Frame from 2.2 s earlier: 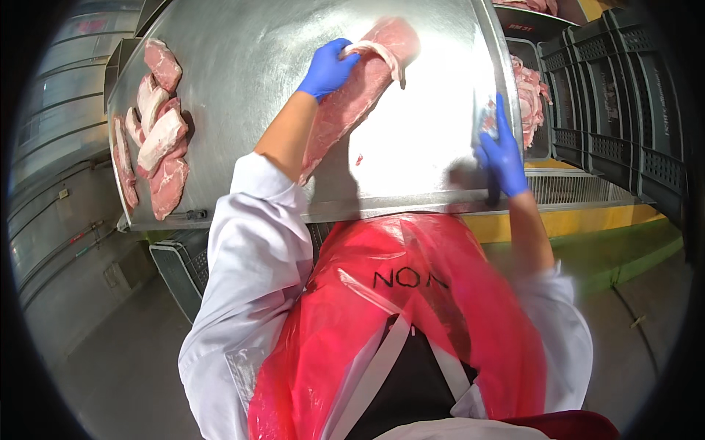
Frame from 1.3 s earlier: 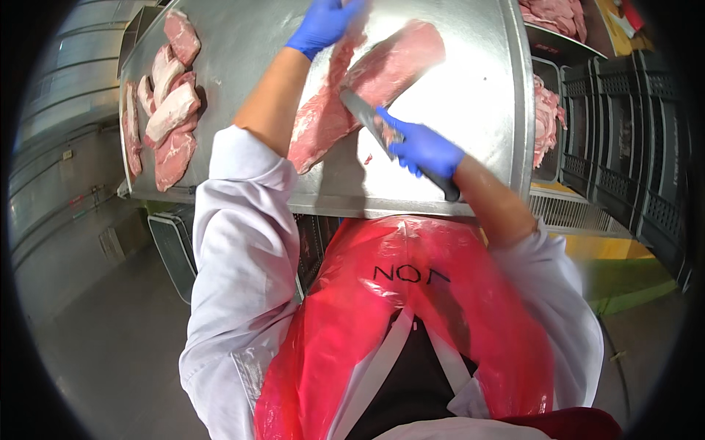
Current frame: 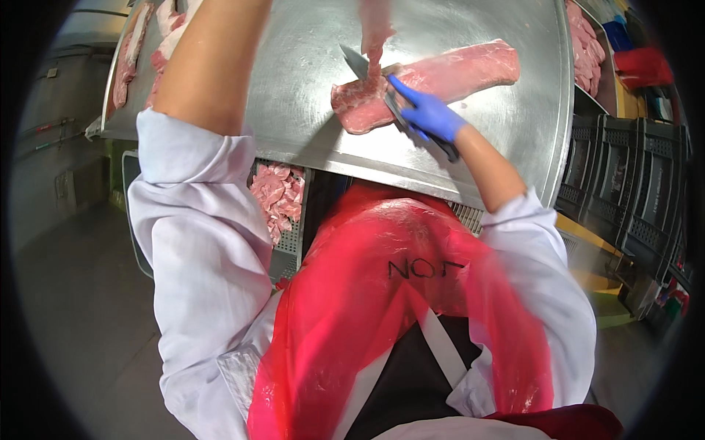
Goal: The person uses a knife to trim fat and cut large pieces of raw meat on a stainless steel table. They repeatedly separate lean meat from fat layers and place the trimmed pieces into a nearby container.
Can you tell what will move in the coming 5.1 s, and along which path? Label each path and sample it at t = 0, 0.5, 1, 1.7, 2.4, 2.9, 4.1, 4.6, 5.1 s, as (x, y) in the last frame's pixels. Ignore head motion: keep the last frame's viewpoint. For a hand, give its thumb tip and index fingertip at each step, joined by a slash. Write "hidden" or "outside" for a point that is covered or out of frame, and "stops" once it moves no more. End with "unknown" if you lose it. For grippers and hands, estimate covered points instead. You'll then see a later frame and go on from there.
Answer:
black-handled butcher knife: (388, 97) (379, 166) (381, 92) (417, 56) (418, 94) (429, 175) (400, 135) (398, 141) (429, 181)
lean pink pork loin: (427, 81) (399, 85) (371, 89) (393, 80) (410, 86) (409, 98) (405, 92) (406, 97) (392, 112)
long ragged meat strip: (374, 27) (202, 132) (134, 211) hidden hidden hidden hidden hidden hidden
short fatty meat strip: hidden hidden hidden hidden hidden hidden (374, 119) (370, 126) (340, 144)
right hand: (410, 121)/(394, 86) (381, 159)/(363, 130) (383, 108)/(379, 76) (409, 59)/(414, 29) (424, 114)/(422, 82) (445, 198)/(441, 156) (409, 138)/(398, 114) (412, 146)/(392, 125) (444, 178)/(406, 155)

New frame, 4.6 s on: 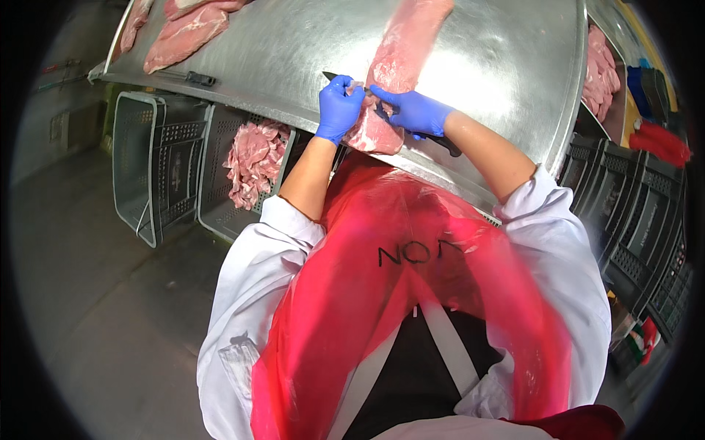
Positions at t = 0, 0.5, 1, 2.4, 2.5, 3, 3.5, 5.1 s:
black-handled butcher knife: (386, 112) (409, 156) (418, 119) (452, 88) (451, 97) (453, 95) (447, 66) (427, 140)
lean pink pork loin: (399, 66) (365, 57) (365, 57) (447, 61) (447, 60) (445, 48) (444, 50) (425, 27)
short fatty meat strip: (361, 95) (323, 102) (213, 167) hidden hidden hidden hidden hidden
left hand: (359, 85)/(357, 88) (307, 76)/(306, 73) (209, 177)/(201, 179) (434, 53)/(434, 23) (435, 53)/(433, 23) (433, 43)/(428, 15) (425, 30)/(422, 5) (420, 24)/(418, 3)
right hand: (398, 119)/(382, 96) (425, 155)/(390, 127) (441, 147)/(426, 107) (456, 51)/(469, 31) (452, 60)/(465, 37) (459, 100)/(469, 71) (445, 77)/(456, 56) (429, 174)/(442, 138)

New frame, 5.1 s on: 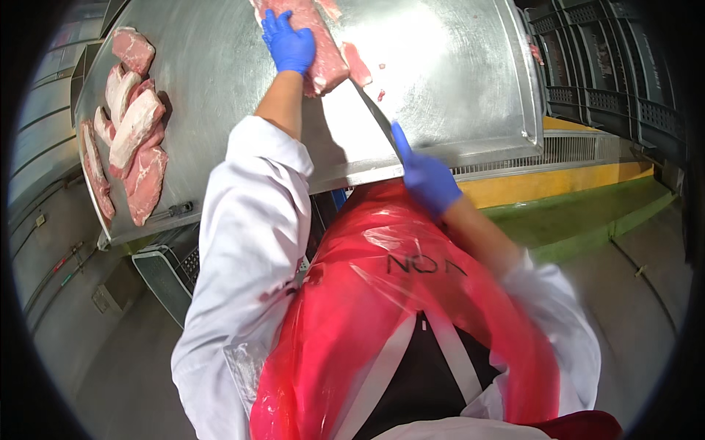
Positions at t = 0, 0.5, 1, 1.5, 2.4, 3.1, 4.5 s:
black-handled butcher knife: (388, 134) (509, 145) (565, 145) (556, 120) (447, 11) (433, 35) (421, 18)
lean pink pork loin: (306, 33) (265, 29) (265, 29) (265, 29) hidden hidden hidden
small meat trimmings: (356, 64) (365, 107) (539, 49) hidden hidden hidden hidden
fat-capped pork loin: hidden hidden hidden (233, 31) (333, 38) (334, 40) (334, 34)
left hand: (304, 30)/(287, 14) (352, 63)/(339, 37) (537, 41)/(516, 11) (241, 62)/(223, 67) (335, 57)/(322, 16) (339, 57)/(326, 18) outside
right hand: (411, 164)/(400, 122) (511, 180)/(521, 140) (557, 183)/(572, 156) (555, 161)/(567, 132) (442, 15)/outside (431, 47)/(442, 22) (422, 20)/outside

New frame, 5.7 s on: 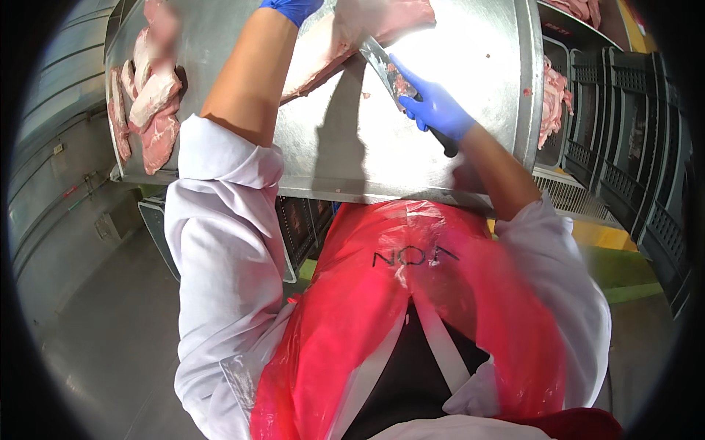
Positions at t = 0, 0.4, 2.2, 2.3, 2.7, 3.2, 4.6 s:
black-handled butcher knife: (399, 88) (359, 78) (240, 122) (240, 144) (432, 194) (489, 119) (400, 136)
fat-capped pork loin: (336, 42) (324, 40) (305, 53) stops
long flat strip of fat and meat: (350, 13) hidden hidden hidden (337, 105) (356, 97) (434, 113)
right hand: (396, 85)/(386, 47) (351, 78)/(347, 41) (238, 124)/(237, 105) (247, 154)/(242, 129) (452, 216)/(446, 188) (492, 157)/(493, 134) (430, 169)/(425, 140)

